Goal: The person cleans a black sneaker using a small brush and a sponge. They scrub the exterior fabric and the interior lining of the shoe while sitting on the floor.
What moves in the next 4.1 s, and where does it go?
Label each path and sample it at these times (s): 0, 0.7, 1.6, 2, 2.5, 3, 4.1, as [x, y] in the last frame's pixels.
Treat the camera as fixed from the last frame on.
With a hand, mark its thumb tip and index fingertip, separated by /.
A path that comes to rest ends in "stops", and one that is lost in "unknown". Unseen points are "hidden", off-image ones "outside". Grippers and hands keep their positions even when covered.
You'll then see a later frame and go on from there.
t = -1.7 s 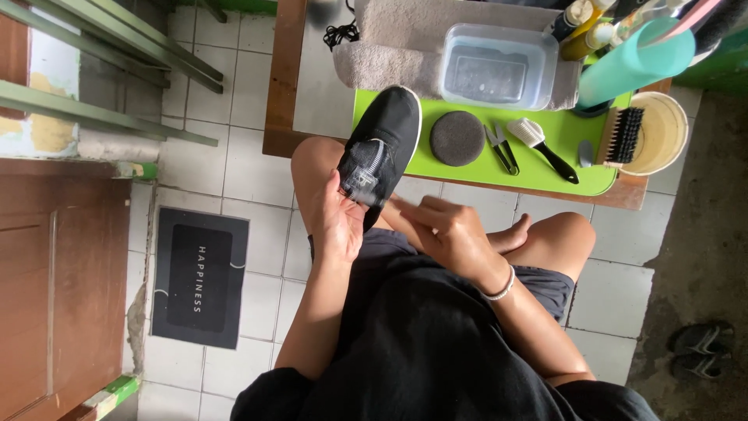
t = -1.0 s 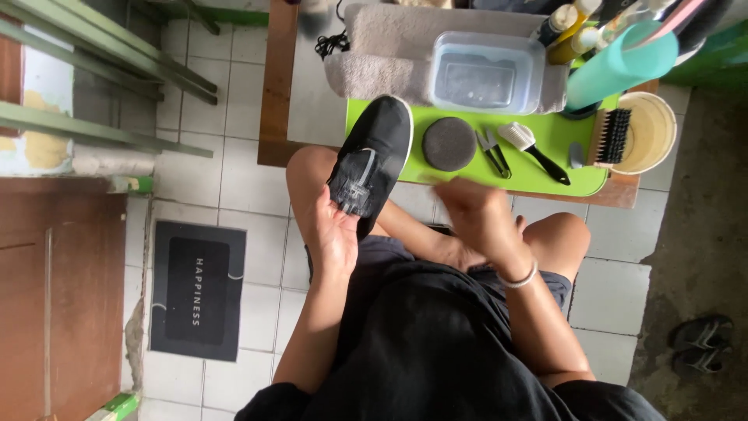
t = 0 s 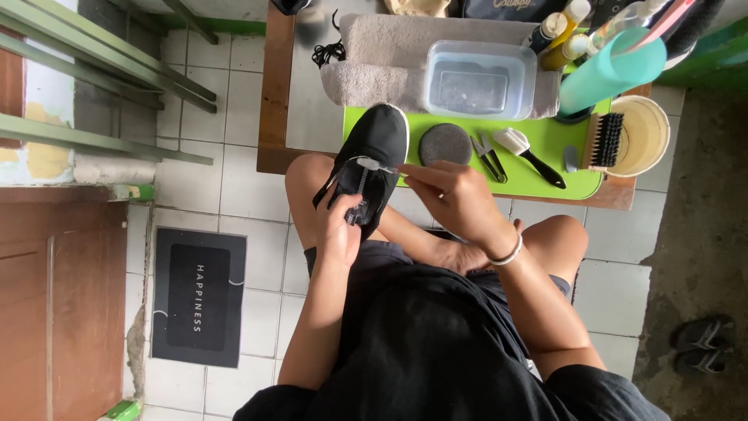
small clear toothbrush: [400, 171] [383, 179] [392, 180] [398, 169] [384, 186] [386, 176] [447, 167]
left hand: [363, 191]/[353, 171] [328, 180]/[348, 163] [326, 185]/[348, 166] [324, 185]/[346, 166] [324, 185]/[346, 168] [322, 187]/[347, 170] [321, 180]/[346, 169]
right hand: [412, 179]/[401, 173] [395, 184]/[380, 185] [398, 185]/[389, 182] [403, 176]/[394, 172] [392, 188]/[382, 187] [398, 185]/[384, 179] [446, 170]/[437, 164]

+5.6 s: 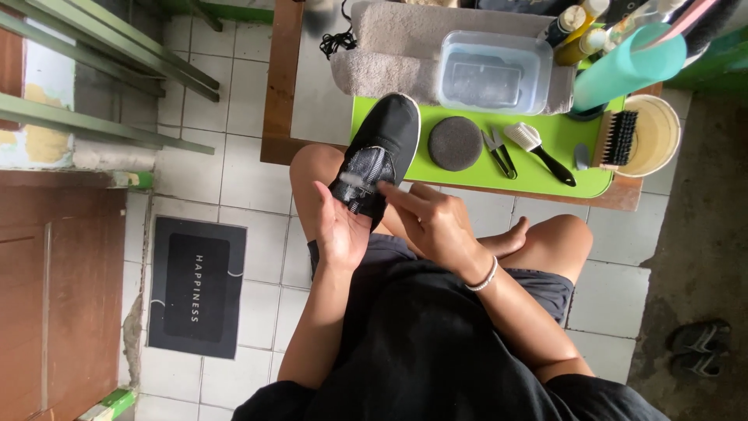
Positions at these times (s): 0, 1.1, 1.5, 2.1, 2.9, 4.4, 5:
small clear toothbrush: [386, 189] [404, 195] [410, 191] [411, 210] [518, 102] [406, 208] [409, 205]
left hand: [313, 177]/[361, 159] [336, 170]/[367, 153] [330, 172]/[360, 155] [331, 173]/[359, 156] [344, 170]/[363, 159] [328, 168]/[352, 155] [328, 171]/[350, 156]
right hand: [396, 200]/[380, 189] [417, 203]/[399, 197] [423, 203]/[411, 194] [422, 210]/[406, 205] [518, 112]/[515, 101] [416, 209]/[400, 204] [420, 208]/[407, 200]

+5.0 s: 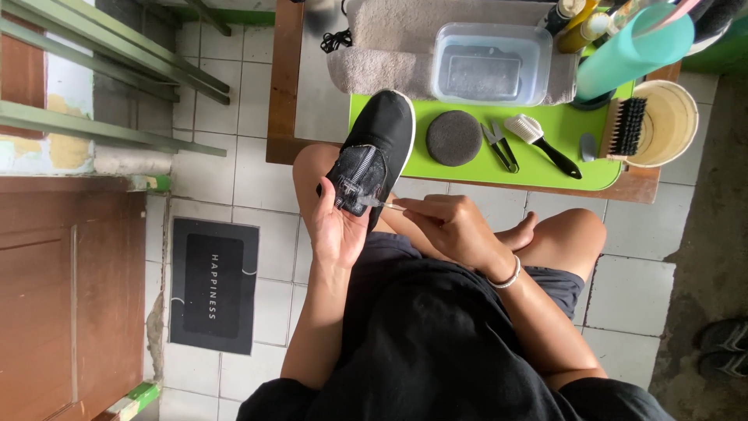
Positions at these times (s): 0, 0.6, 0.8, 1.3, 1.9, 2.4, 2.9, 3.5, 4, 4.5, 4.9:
small clear toothbrush: [400, 208] [395, 206] [393, 219] [385, 215] [399, 194] [401, 196] [400, 196] [400, 197] [398, 214] stops
left hand: [321, 178]/[343, 162] [323, 178]/[344, 163] [325, 175]/[342, 162] [323, 176]/[349, 161] [355, 198]/[350, 192] [353, 208]/[339, 163] [349, 209]/[330, 165] [355, 205]/[352, 177] [357, 189]/[341, 168] [336, 186]/[343, 189] [330, 186]/[339, 192]
right hand: [410, 210]/[397, 203] [406, 209]/[391, 199] [401, 220]/[389, 213] [398, 217]/[386, 212] [404, 201]/[396, 188] [409, 203]/[400, 189] [407, 203]/[398, 188] [405, 205]/[398, 189] [406, 221]/[401, 212] stops

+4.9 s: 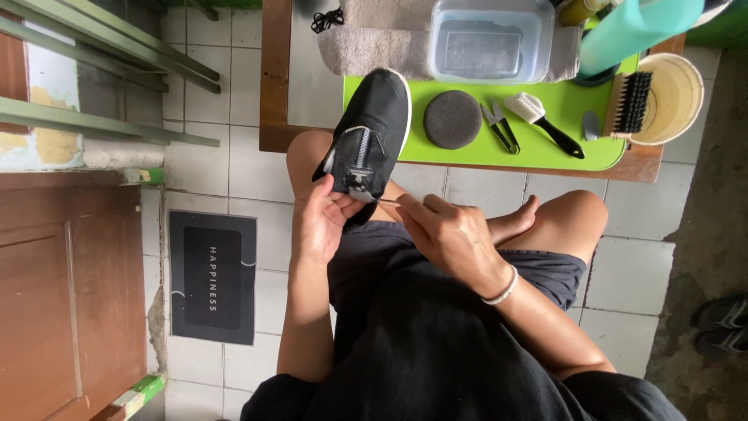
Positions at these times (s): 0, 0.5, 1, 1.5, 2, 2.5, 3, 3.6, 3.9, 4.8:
small clear toothbrush: [394, 202] [410, 204] [403, 186] [521, 85] [541, 69] [556, 85] stops
round dark gray sponge: [452, 119] [452, 119] [452, 119] [452, 119] [452, 119] [452, 119] [452, 119] [398, 128] [368, 161] [370, 169]
left hand: [327, 176]/[337, 182] [330, 176]/[337, 186] [333, 170]/[348, 155] [340, 169]/[347, 162] [351, 159]/[344, 150] [344, 156]/[344, 149] [329, 153]/[347, 144] [336, 159]/[353, 146] [329, 165]/[356, 150] [313, 160]/[357, 149]
right hand: [405, 212]/[400, 203] [420, 217]/[420, 206] [412, 188]/[408, 182] [526, 106]/[528, 85] [547, 81]/[546, 66] [559, 95]/[560, 83] [438, 139]/[466, 97] [409, 139]/[390, 117] [369, 184]/[345, 157] [381, 181]/[357, 167]

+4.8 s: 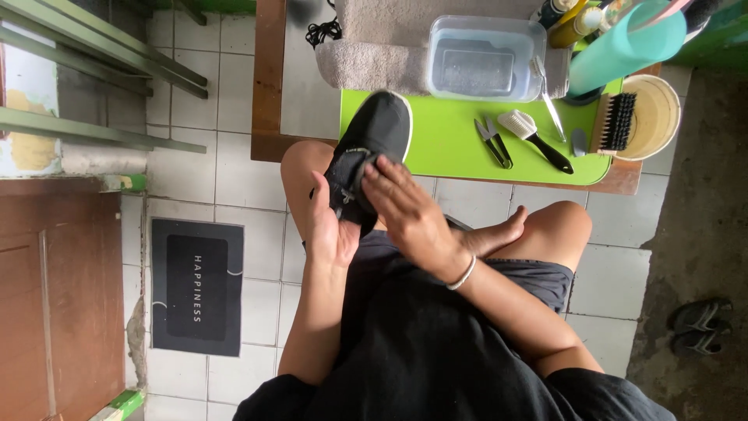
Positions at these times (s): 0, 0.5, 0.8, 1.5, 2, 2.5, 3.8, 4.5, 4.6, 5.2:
black sneaker with white sole: [367, 158] [376, 157] [374, 161] [379, 161] [372, 158] [371, 158] [378, 166] [375, 171] [376, 170] [378, 178]
round dark gray sponge: [373, 185] [400, 182] [365, 196] [435, 179] [424, 187] [403, 168] [425, 197] [444, 144] stops
left hand: [312, 173]/[356, 162] [323, 170]/[356, 156] [333, 179]/[356, 167] [391, 184]/[380, 207] [378, 188]/[377, 197] [365, 166]/[385, 165] [365, 159]/[353, 153] [365, 133]/[350, 150] [364, 128]/[354, 153] [381, 163]/[370, 168]
right hand: [382, 196]/[359, 182] [418, 186]/[397, 166] [387, 209]/[358, 196] [449, 178]/[442, 163] [440, 183]/[430, 168] [411, 170]/[398, 153] [431, 194]/[430, 170] [442, 154]/[459, 132] [433, 158]/[446, 142] [406, 148]/[397, 168]

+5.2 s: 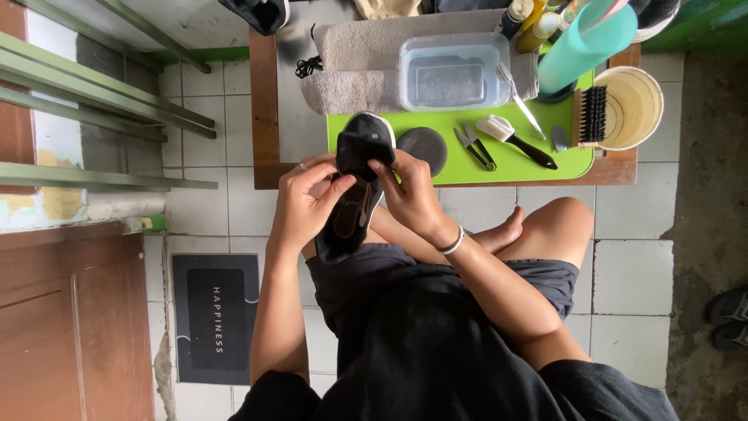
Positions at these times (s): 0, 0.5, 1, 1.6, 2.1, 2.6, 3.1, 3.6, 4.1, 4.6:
black sneaker with white sole: [354, 189] [367, 225] [359, 260] [343, 281] [346, 257] [342, 235] [343, 241] [346, 236] [353, 242] [346, 244]
small clear toothbrush: [521, 104] [521, 104] [521, 104] [521, 104] [521, 104] [520, 93] [506, 97] [504, 98] [378, 172] [342, 195]
left hand: [354, 175]/[345, 181] [372, 205]/[356, 202] [350, 235]/[354, 194] [276, 251]/[319, 227] [268, 214]/[312, 196] [270, 184]/[307, 172] [269, 179]/[309, 169] [258, 182]/[306, 163] [279, 184]/[319, 171] [267, 194]/[312, 167]
right hand: [377, 160]/[372, 178] [374, 177]/[372, 205] [348, 219]/[353, 225] [429, 204]/[439, 204] [549, 135]/[567, 113] [525, 111]/[529, 107] [519, 110]/[503, 96] [514, 108]/[500, 93] [389, 191]/[372, 177] [359, 206]/[338, 205]

